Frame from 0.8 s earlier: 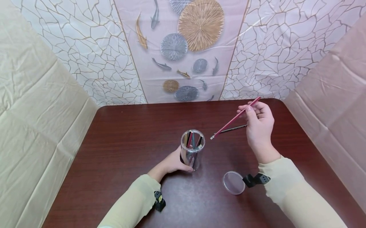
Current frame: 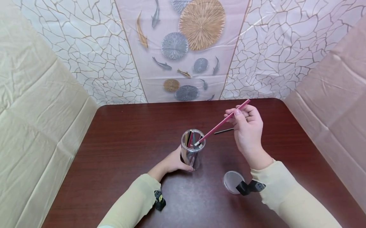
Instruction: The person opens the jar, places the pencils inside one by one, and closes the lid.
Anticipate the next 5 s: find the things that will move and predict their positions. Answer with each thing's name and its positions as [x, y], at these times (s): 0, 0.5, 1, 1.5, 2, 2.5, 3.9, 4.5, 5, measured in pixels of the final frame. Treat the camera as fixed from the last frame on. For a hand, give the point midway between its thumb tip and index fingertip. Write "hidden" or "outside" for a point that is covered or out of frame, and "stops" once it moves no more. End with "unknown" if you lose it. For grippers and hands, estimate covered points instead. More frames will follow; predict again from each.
red pencil: [222, 122] [214, 127] [208, 132] [199, 138] [197, 142] [196, 144] hidden hidden hidden
right hand: [239, 108] [228, 112] [221, 114] [212, 119] [208, 126] [206, 129] [219, 126] [228, 125] [230, 128]

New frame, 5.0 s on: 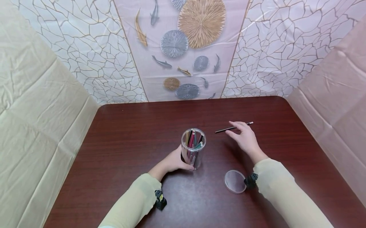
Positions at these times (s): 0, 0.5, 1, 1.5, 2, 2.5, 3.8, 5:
right hand: [231, 127] [229, 129] [227, 130] [228, 131] [228, 132] [229, 135] [228, 131] [228, 118]

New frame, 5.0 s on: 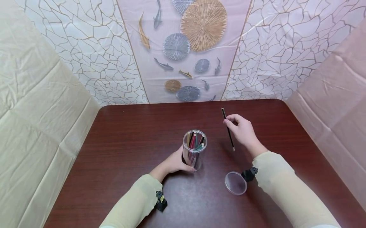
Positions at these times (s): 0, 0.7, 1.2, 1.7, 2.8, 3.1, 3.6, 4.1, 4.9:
black pencil: [228, 129] [229, 122] [229, 114] [229, 111] [225, 111] [222, 113] [214, 121] [206, 132] [199, 141]
right hand: [228, 120] [233, 111] [236, 104] [238, 102] [237, 101] [233, 105] [226, 115] [218, 123] [210, 137]

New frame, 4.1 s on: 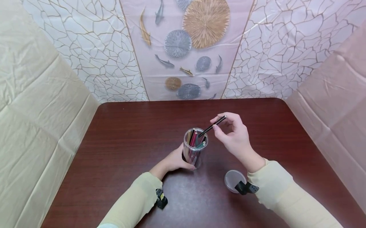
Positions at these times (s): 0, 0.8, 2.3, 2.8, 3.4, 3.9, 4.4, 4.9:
black pencil: [208, 130] [201, 139] hidden hidden hidden hidden hidden hidden
clear round plastic lid: [235, 181] [235, 181] [235, 181] [236, 180] [233, 168] [229, 146] [211, 138] [194, 137]
right hand: [220, 122] [212, 136] [231, 172] [232, 179] [231, 165] [226, 145] [209, 136] [193, 138]

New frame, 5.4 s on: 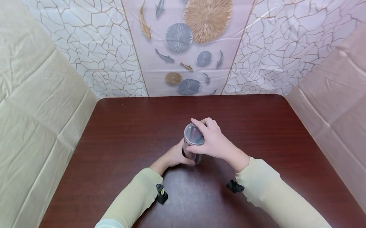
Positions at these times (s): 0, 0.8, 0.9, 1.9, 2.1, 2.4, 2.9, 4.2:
right hand: [194, 133] [202, 136] [203, 134] [196, 134] [197, 133] [201, 129] [195, 135] [196, 136]

